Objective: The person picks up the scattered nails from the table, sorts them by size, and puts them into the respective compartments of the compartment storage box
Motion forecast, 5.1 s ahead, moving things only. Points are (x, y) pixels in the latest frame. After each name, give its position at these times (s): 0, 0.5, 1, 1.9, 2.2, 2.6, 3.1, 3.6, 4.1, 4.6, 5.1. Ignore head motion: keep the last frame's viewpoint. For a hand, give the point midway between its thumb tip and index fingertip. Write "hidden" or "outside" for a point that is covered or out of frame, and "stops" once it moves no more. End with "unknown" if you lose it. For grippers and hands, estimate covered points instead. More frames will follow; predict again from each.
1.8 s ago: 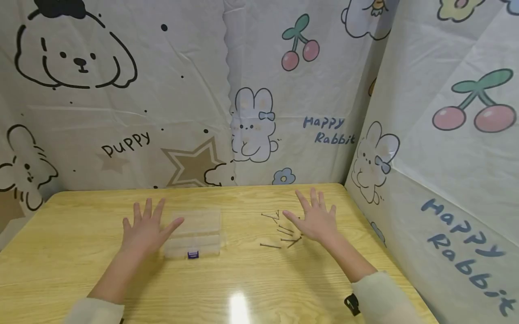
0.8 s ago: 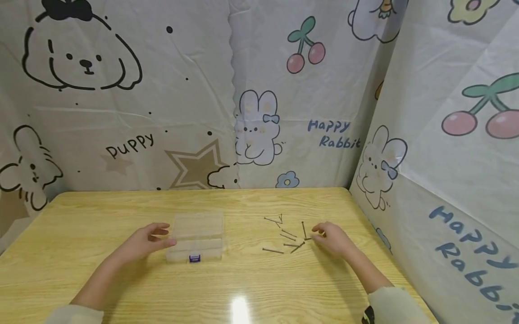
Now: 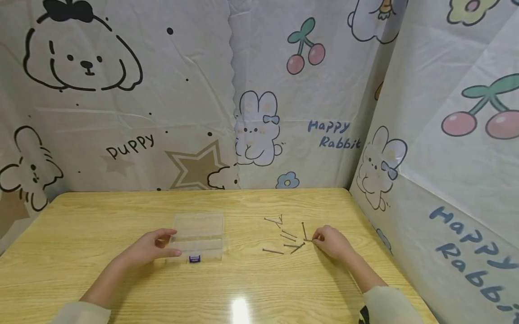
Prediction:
long metal nail: (310, 240) (307, 237) (300, 235) (271, 226) (261, 226) (247, 227) (226, 230) (207, 235) (189, 242) (179, 242) (178, 243)
right hand: (311, 239) (310, 237) (303, 234) (275, 226) (266, 226) (252, 226) (233, 228) (216, 232) (198, 239) (190, 239) (189, 241)

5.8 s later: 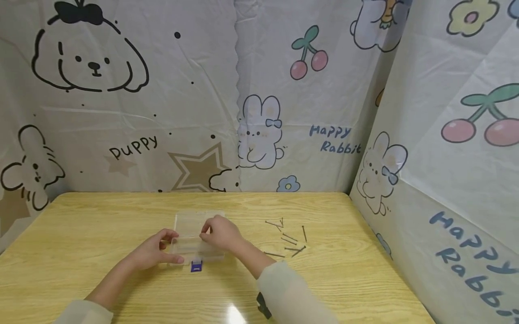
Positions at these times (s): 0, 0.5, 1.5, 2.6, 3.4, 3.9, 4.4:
right hand: (204, 234) (230, 230) (277, 229) (297, 236) (295, 237) (295, 236) (291, 234)

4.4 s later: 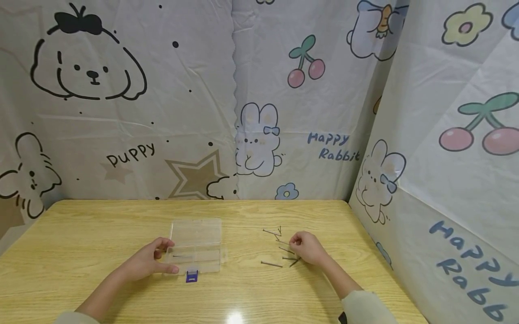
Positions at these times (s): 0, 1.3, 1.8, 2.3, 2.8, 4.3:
long metal nail: (284, 242) (247, 240) (230, 242) (214, 244) (199, 248) (182, 253)
right hand: (289, 242) (255, 240) (239, 242) (224, 244) (210, 248) (192, 251)

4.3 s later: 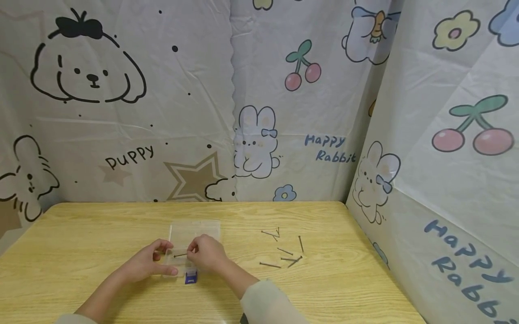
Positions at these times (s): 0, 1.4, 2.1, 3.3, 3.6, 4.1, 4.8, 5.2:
long metal nail: (288, 260) (288, 260) hidden (287, 260) (287, 259) (283, 254) (266, 250) (255, 249)
right hand: (191, 252) (230, 245) (266, 245) (292, 257) (291, 256) (288, 251) (272, 248) (262, 247)

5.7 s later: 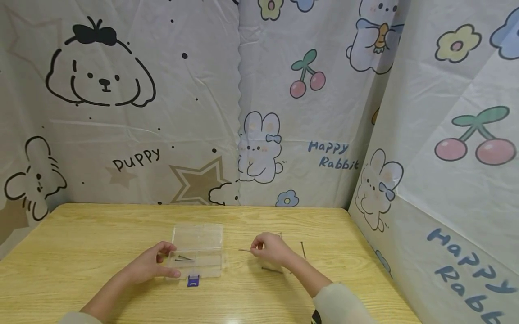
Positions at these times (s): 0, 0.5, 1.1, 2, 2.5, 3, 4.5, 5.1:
long metal nail: (245, 249) (233, 248) (218, 246) (191, 251) (183, 256) (180, 256) (184, 257) (184, 257)
right hand: (252, 249) (241, 246) (227, 245) (202, 249) (193, 254) (190, 254) (215, 249) (239, 251)

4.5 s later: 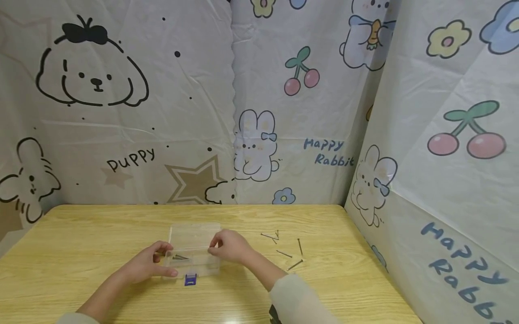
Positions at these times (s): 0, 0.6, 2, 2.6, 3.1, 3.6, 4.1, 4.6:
long metal nail: (284, 254) (284, 254) hidden (283, 253) (283, 253) (275, 248) (258, 244) (243, 242)
right hand: (212, 248) (235, 249) (273, 263) (288, 253) (288, 251) (281, 246) (266, 242) (251, 242)

